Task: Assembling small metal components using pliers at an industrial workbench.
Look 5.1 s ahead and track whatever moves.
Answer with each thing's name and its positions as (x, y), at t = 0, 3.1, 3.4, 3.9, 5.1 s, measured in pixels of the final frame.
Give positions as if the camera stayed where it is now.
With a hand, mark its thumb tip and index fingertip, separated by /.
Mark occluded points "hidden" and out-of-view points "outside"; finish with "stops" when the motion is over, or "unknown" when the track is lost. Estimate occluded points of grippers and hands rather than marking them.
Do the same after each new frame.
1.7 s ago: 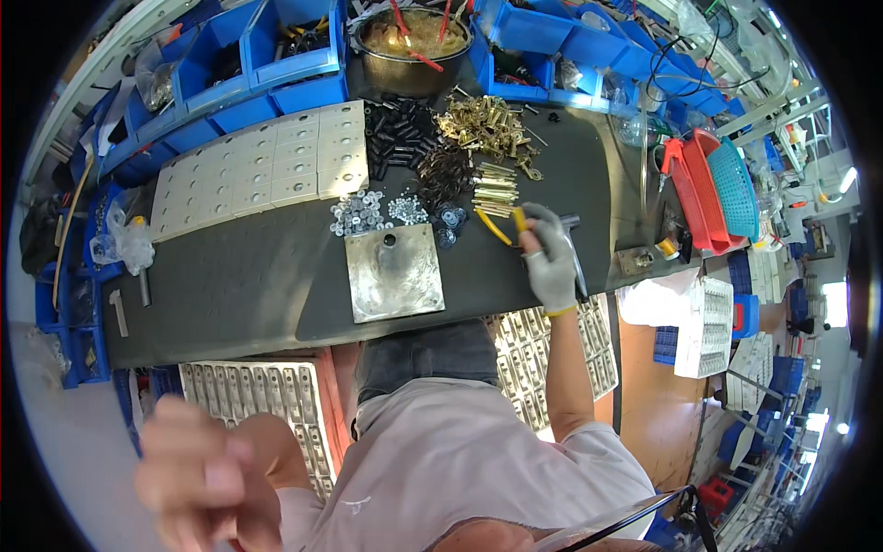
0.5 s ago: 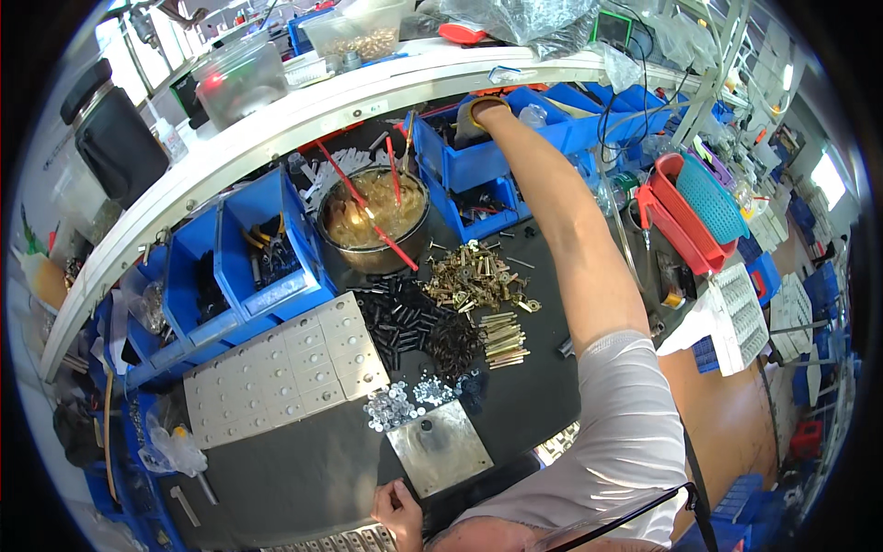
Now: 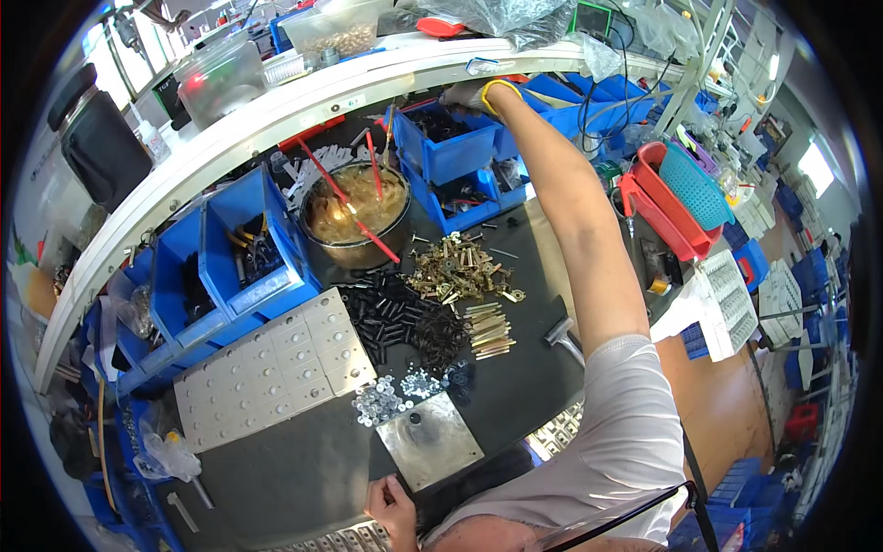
yellow-handled pliers: hidden hidden hidden (472, 106) (514, 409)
left hand: (390, 479)/(392, 480) (388, 470)/(392, 474) (389, 468)/(393, 472) (392, 470)/(396, 477) (282, 520)/(278, 515)
right hand: (442, 100)/(449, 106) (441, 116)/(454, 104) (441, 110)/(455, 101) (448, 123)/(468, 114) (494, 417)/(503, 413)

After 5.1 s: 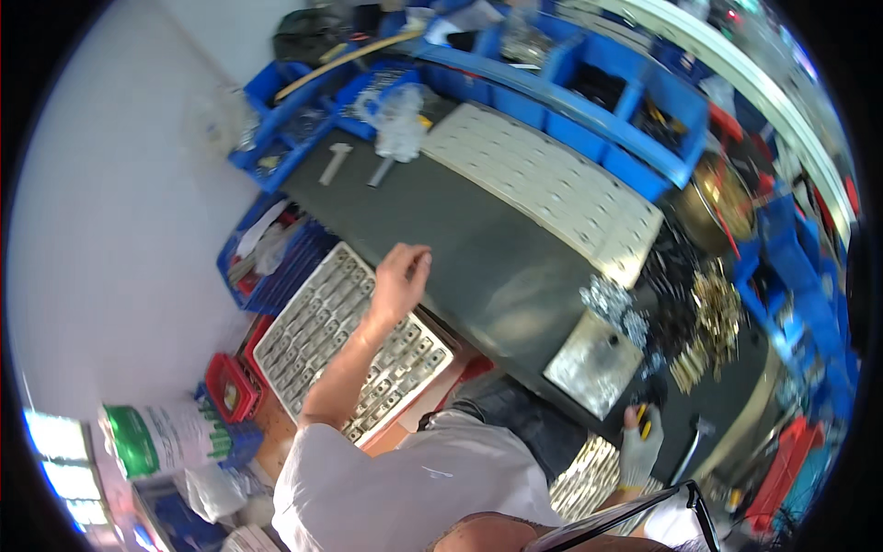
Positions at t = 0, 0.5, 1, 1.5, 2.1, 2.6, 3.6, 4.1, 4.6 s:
bunch of silver ring washers: hidden hidden hidden hidden hidden (267, 162) (558, 320) stops
left hand: (425, 256)/(427, 250) (273, 166)/(271, 163) (272, 169)/(274, 158) (280, 166)/(283, 158) (276, 157)/(268, 161) (273, 158)/(272, 161) (537, 323)/(555, 310) (512, 348)/(525, 334) (443, 376)/(445, 365)
right hand: (633, 407)/(635, 414) (629, 388)/(630, 398) (629, 395)/(621, 405) (630, 403)/(624, 412) (632, 393)/(625, 403) (631, 392)/(629, 405) (624, 391)/(615, 404) (623, 389)/(613, 400) (638, 388)/(626, 397)

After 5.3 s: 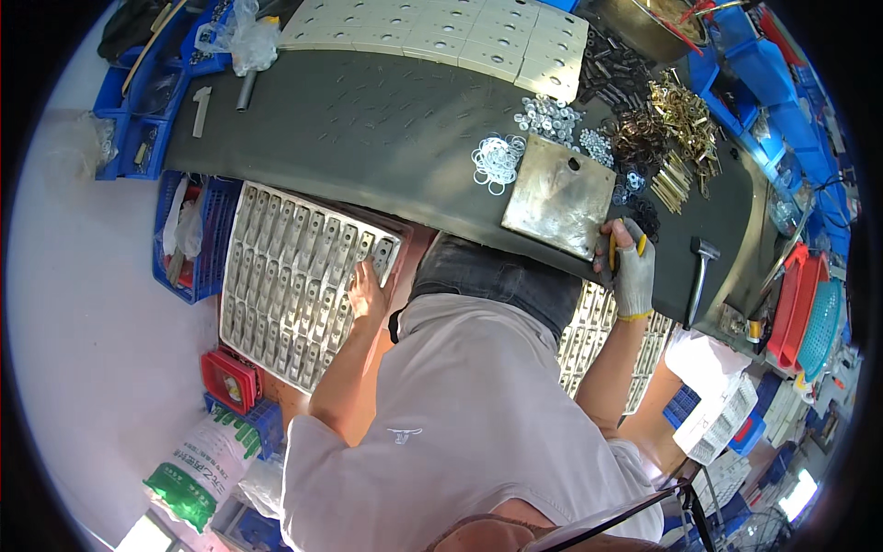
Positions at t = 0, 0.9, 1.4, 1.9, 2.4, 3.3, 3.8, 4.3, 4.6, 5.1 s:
yellow-handled pliers: (625, 248) (617, 238) (570, 171) (581, 104) (607, 197) (639, 186) (624, 196) (576, 231) (596, 165) (597, 175)
long metal latch handle: (374, 273) (347, 279) (503, 214) (545, 226) (553, 227) stops
small black cylindrical pin: hidden hidden hidden hidden (580, 184) (563, 197) stops
left hand: (390, 276)/(370, 259) (354, 272)/(354, 261) (520, 212)/(517, 157) (557, 224)/(563, 173) (561, 226)/(571, 174) (559, 217)/(569, 179) (560, 218)/(569, 179) (552, 219)/(573, 180) (559, 213)/(569, 189) (552, 214)/(567, 191)
right hand: (619, 220)/(606, 231) (603, 228)/(597, 235) (559, 178)/(573, 156) (596, 109)/(586, 99) (583, 197)/(588, 178) (628, 185)/(640, 180) (613, 191)/(623, 181) (569, 231)/(577, 207) (587, 168)/(591, 155) (593, 181)/(596, 170)

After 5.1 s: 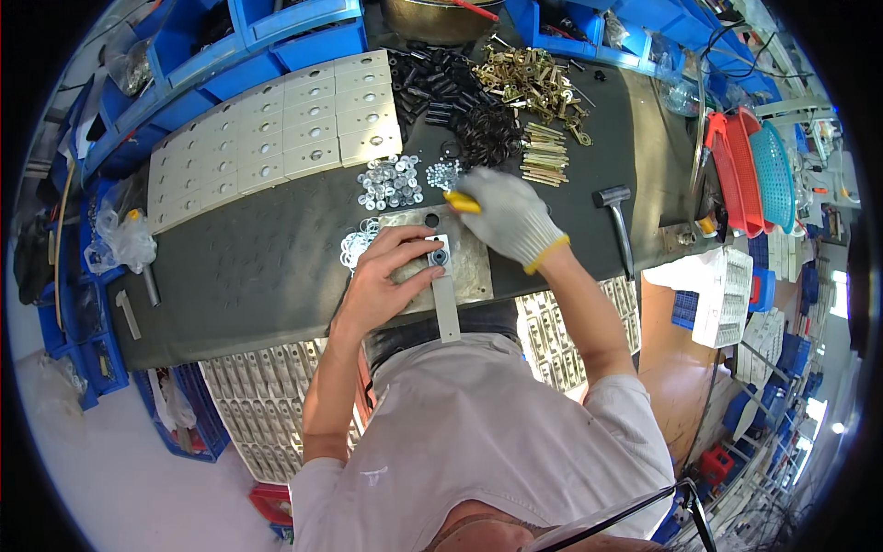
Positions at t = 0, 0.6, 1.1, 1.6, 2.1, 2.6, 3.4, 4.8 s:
yellow-handled pliers: (464, 203) (486, 262) (492, 256) (492, 258) (468, 260) (458, 176) (494, 239) (464, 271)
left hand: (435, 273)/(438, 245) (439, 269)/(436, 244) (444, 269)/(439, 249) (445, 269)/(439, 245) (444, 276)/(443, 239) (421, 247)/(421, 225) (421, 168)/(418, 165) (441, 241)/(434, 238)
right hand: (461, 213)/(461, 198) (479, 269)/(478, 247) (473, 260)/(478, 242) (474, 260)/(478, 242) (455, 265)/(457, 243) (447, 184)/(453, 168) (480, 239)/(482, 224) (447, 273)/(462, 259)

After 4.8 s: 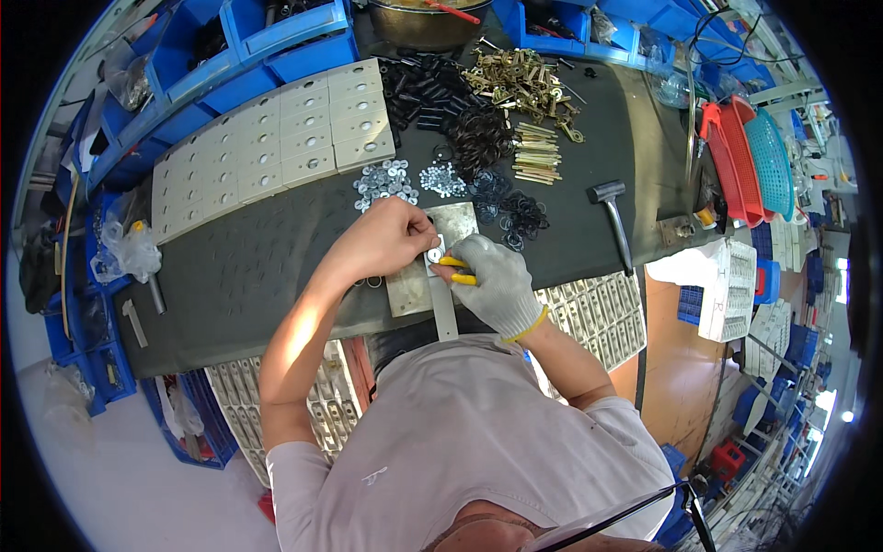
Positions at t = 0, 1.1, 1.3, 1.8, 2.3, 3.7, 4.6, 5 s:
yellow-handled pliers: (458, 270) (557, 140) (531, 134) (468, 119) (587, 197) (603, 247) (474, 287) (469, 293)
rectangular metal latch housing: (367, 152) (372, 145) (369, 141) (352, 213) (368, 243) (372, 255) (402, 253) (408, 250)
dark coil spring: hidden hidden hidden hidden (544, 206) (560, 243) (400, 248) (405, 245)
left hand: (434, 242)/(427, 240) (360, 164)/(366, 147) (363, 158)/(363, 143) (330, 217)/(348, 204) (341, 239)/(367, 229) (342, 245)/(373, 226) (376, 247)/(410, 226) (397, 247)/(416, 227)
right hand: (441, 273)/(456, 258) (601, 131)/(561, 110) (565, 119)/(525, 98) (496, 88)/(478, 92) (628, 181)/(611, 178) (636, 246)/(612, 225) (490, 319)/(484, 278) (468, 334)/(474, 290)

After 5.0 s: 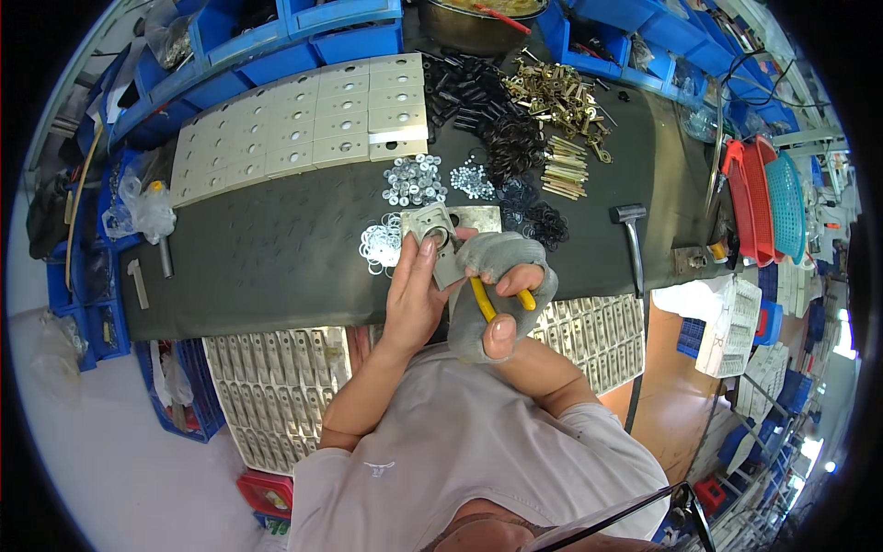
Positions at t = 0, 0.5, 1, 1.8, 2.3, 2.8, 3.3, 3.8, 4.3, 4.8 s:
yellow-handled pliers: (494, 293) (495, 315) (497, 331) (505, 302) (513, 322) (506, 286) (498, 277) (500, 275) (567, 145) (590, 142)
rectangular metal latch housing: (436, 244) (431, 241) (440, 237) (451, 298) (451, 299) (453, 258) (455, 245) (456, 246) (443, 250) (461, 244)
dark coil spring: (437, 237) (438, 245) (438, 240) hidden hidden (457, 266) (456, 251) (458, 251) (445, 256) (461, 251)
left hand: (423, 240)/(444, 223) (411, 236)/(439, 224) (443, 243)/(451, 225) (466, 290)/(470, 289) (464, 299)/(472, 290) (444, 250)/(446, 252) (448, 221)/(450, 221) (448, 225)/(451, 218) (417, 247)/(420, 231) (349, 242)/(345, 229)
right hand: (490, 333)/(498, 291) (489, 360)/(498, 321) (481, 349)/(487, 320) (569, 338)/(480, 252) (536, 354)/(483, 313) (477, 281)/(479, 283) (469, 270)/(476, 282) (472, 270)/(479, 276) (569, 145)/(573, 140) (583, 146)/(586, 131)

